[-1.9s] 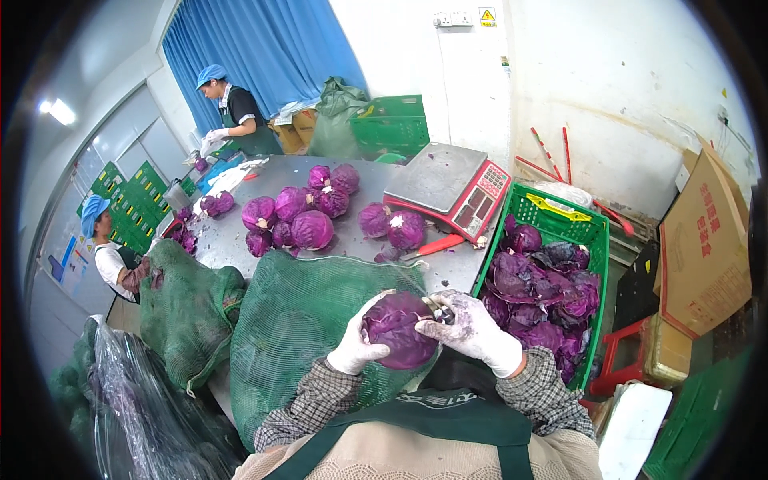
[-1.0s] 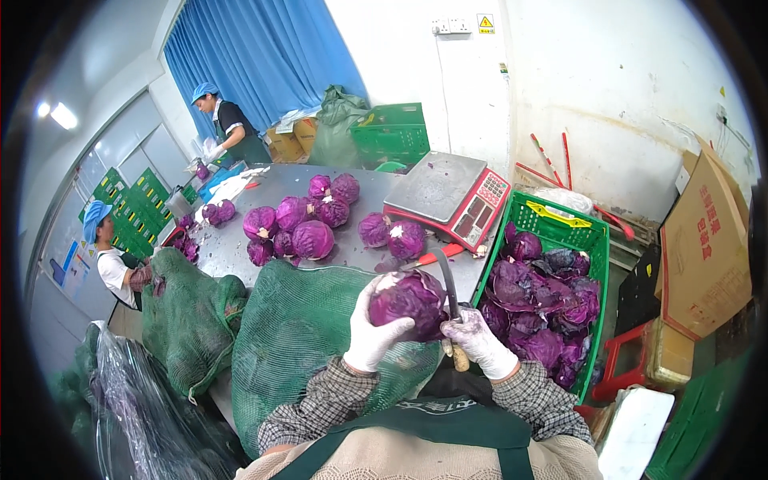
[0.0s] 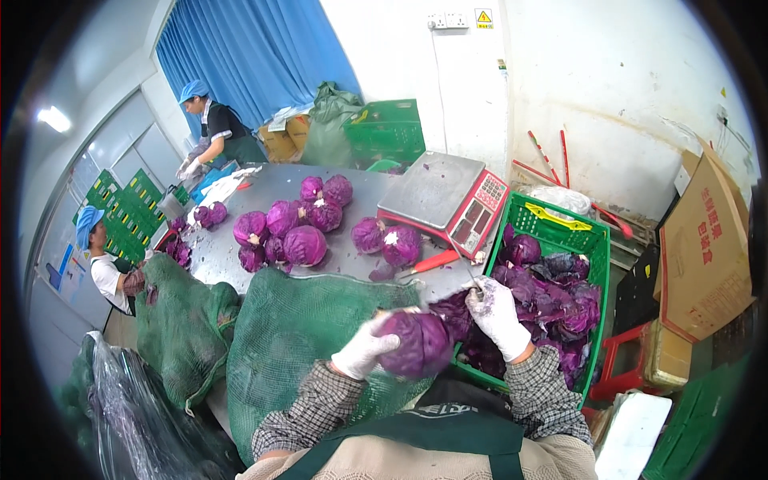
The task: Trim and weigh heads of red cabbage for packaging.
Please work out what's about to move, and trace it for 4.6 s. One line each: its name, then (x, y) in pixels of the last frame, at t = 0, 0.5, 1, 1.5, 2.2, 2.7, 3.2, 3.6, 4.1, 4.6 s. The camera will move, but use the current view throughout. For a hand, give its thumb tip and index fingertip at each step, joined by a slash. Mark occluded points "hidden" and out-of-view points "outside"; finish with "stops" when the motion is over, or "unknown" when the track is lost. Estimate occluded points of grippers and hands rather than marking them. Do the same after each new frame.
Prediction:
small red cabbage: (414, 344) (427, 196) (420, 188) (420, 188) (402, 193) (359, 271) (369, 270) stops
curved knife with wooden handle: (473, 286) (458, 332) (513, 286) (439, 302) (432, 289) (440, 300) stops
green mesh sack of cabbages: (310, 350) (310, 350) (310, 350) (310, 350) (310, 350) (310, 350) (310, 350) (310, 350) (310, 350) (312, 380)
left hand: (400, 340)/(417, 312) (422, 184)/(418, 189) (408, 174)/(395, 169) (396, 169)/(379, 162) (409, 206)/(383, 184) (363, 277)/(330, 265) (400, 307)/(391, 294) (473, 321)/(473, 307) (511, 329)/(513, 302) (326, 437)/(298, 419)
right hand: (475, 293)/(473, 284) (459, 343)/(461, 331) (504, 309)/(507, 300) (445, 318)/(448, 308) (439, 314)/(440, 301) (414, 410)/(413, 409) (448, 421)/(442, 418) (488, 432)/(483, 428) (541, 456)/(531, 455) (399, 376)/(399, 373)

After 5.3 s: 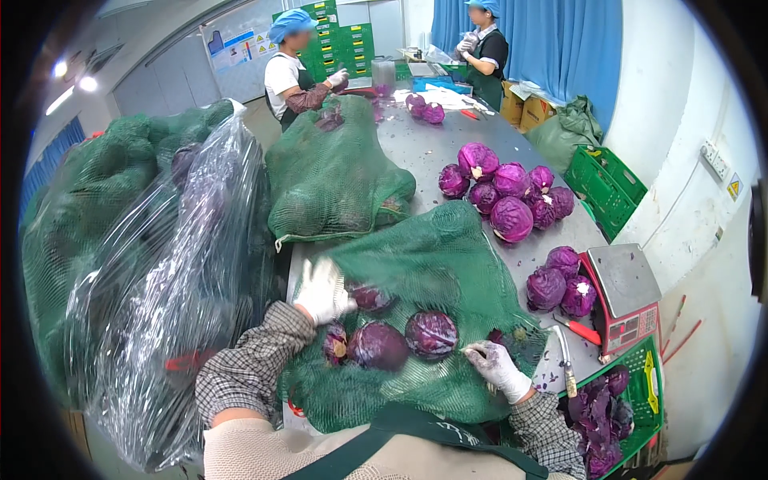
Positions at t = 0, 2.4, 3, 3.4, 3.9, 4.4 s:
large red cabbage: (431, 335) (513, 361) (519, 358) (511, 365) (496, 357) (505, 356)
curved knife with wooden handle: (565, 361) (534, 411) (535, 393) (552, 374) (557, 390) (539, 378)
green mesh sack of cabbages: (408, 312) (435, 294) stops
left hand: (350, 299)/(331, 265) (530, 394)/(550, 330) (540, 387)/(552, 329) (526, 393)/(548, 337) (493, 387)/(520, 327) (514, 390)/(542, 332)
right hand: (466, 354)/(465, 350) (529, 412)/(533, 409) (532, 403)/(539, 400) (542, 387)/(542, 382) (564, 382)/(564, 383) (534, 387)/(548, 371)

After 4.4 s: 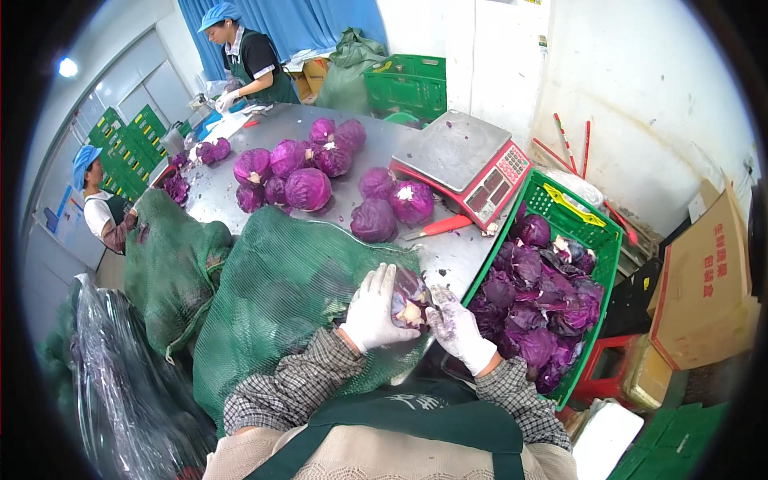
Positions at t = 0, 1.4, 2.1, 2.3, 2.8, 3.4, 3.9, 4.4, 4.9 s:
large red cabbage: (398, 300) (391, 293) (366, 295) (369, 294) (394, 298) (400, 306) (414, 321) (417, 316) (420, 310)
curved knife with wooden handle: (433, 300) (418, 288) (431, 286) (445, 287) (441, 302) (444, 295) (447, 289) (464, 308) (446, 302)
left hand: (414, 330)/(391, 265) (405, 319)/(367, 270) (356, 306)/(332, 278) (369, 296)/(340, 277) (403, 328)/(363, 270) (403, 339)/(367, 283) (397, 355)/(417, 287) (422, 334)/(403, 273) (436, 339)/(413, 282)
right hand: (433, 312)/(436, 288) (423, 307)/(424, 292) (430, 298)/(427, 302) (450, 302)/(446, 306) (430, 324)/(442, 289) (476, 279)/(473, 272) (438, 322)/(445, 315) (462, 313)/(466, 295) (444, 312)/(446, 292)

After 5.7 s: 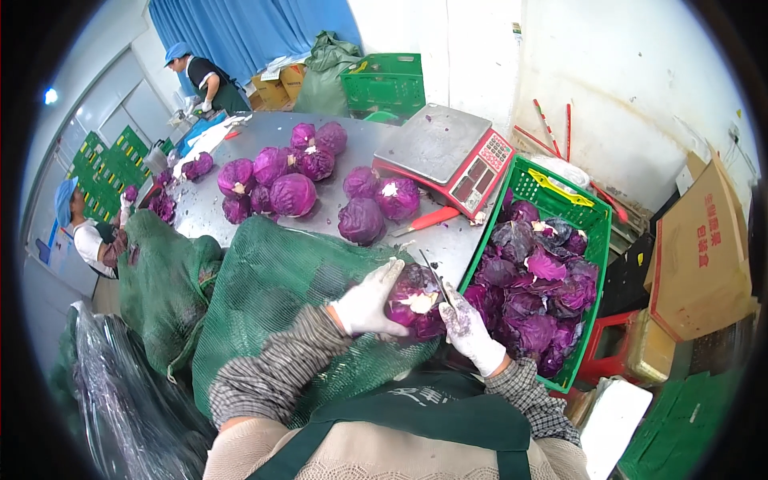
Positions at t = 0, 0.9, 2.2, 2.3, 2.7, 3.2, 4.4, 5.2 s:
large red cabbage: (413, 302) (382, 301) (396, 283) (404, 279) (432, 281) (436, 282) (432, 278) (432, 289)
curved knife with wooden handle: (438, 283) (535, 302) (447, 293) (508, 311) (471, 291) (444, 276) (439, 285) (477, 254)
left hand: (407, 334)/(401, 261) (382, 324)/(361, 277) (397, 287)/(365, 246) (406, 285)/(371, 243) (442, 312)/(409, 245) (446, 312)/(417, 252) (440, 306)/(406, 248) (439, 323)/(407, 265)
right hand: (445, 306)/(448, 283) (552, 275)/(550, 281) (458, 290)/(461, 297) (509, 287)/(509, 294) (469, 302)/(478, 279) (456, 299)/(467, 269) (444, 302)/(461, 274) (478, 256)/(473, 256)

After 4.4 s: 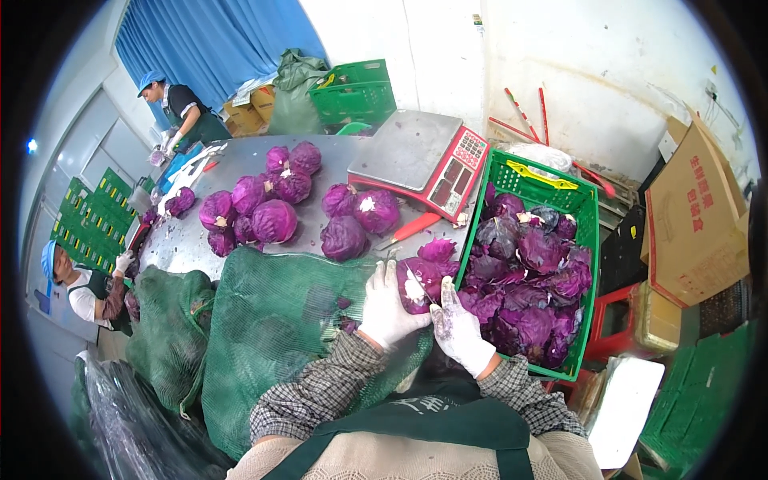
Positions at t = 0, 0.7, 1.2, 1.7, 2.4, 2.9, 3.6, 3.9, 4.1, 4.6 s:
large red cabbage: (418, 288) (419, 299) (394, 296) (407, 298) (392, 298) (427, 303) stops
curved knife with wooden handle: (426, 294) (461, 256) (434, 298) (423, 273) (496, 289) (448, 300) (452, 278) (464, 297) (456, 279) (457, 279)
left hand: (430, 315)/(388, 262) (432, 331)/(390, 279) (406, 329)/(353, 284) (425, 333)/(373, 284) (385, 302)/(366, 284) (435, 338)/(396, 277) (444, 343)/(402, 284) (437, 340)/(394, 280) (435, 341)/(395, 278) (431, 343)/(399, 278)
right hand: (433, 310)/(447, 280) (463, 258)/(458, 258) (444, 297)/(446, 280) (440, 287)/(434, 279) (501, 290)/(486, 303) (444, 322)/(450, 284) (456, 297)/(457, 275) (465, 319)/(471, 290) (453, 315)/(459, 286) (457, 291)/(453, 278)

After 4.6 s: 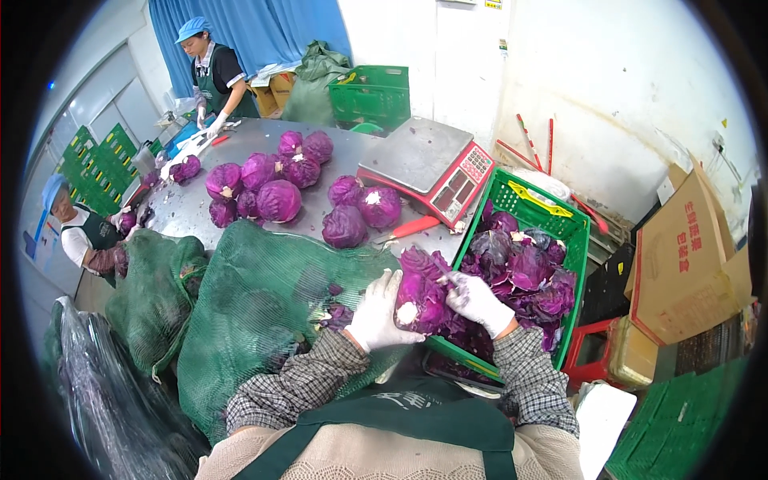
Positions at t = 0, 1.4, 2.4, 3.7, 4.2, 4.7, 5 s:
large red cabbage: (419, 304) (385, 308) (386, 325) (402, 301) (404, 298) (406, 296) (417, 294)
curved knife with wooden handle: (449, 282) (416, 295) (443, 258) (440, 280) (417, 293) (417, 294) (420, 272)
left hand: (417, 338)/(395, 271) (389, 343)/(361, 279) (381, 361)/(368, 295) (409, 313)/(374, 278) (408, 331)/(378, 263) (407, 328)/(380, 264) (419, 324)/(391, 260)
right hand: (447, 293)/(445, 280) (417, 308)/(415, 293) (434, 282)/(439, 258) (431, 307)/(436, 294) (428, 314)/(434, 291) (430, 314)/(434, 286) (426, 291)/(425, 283)

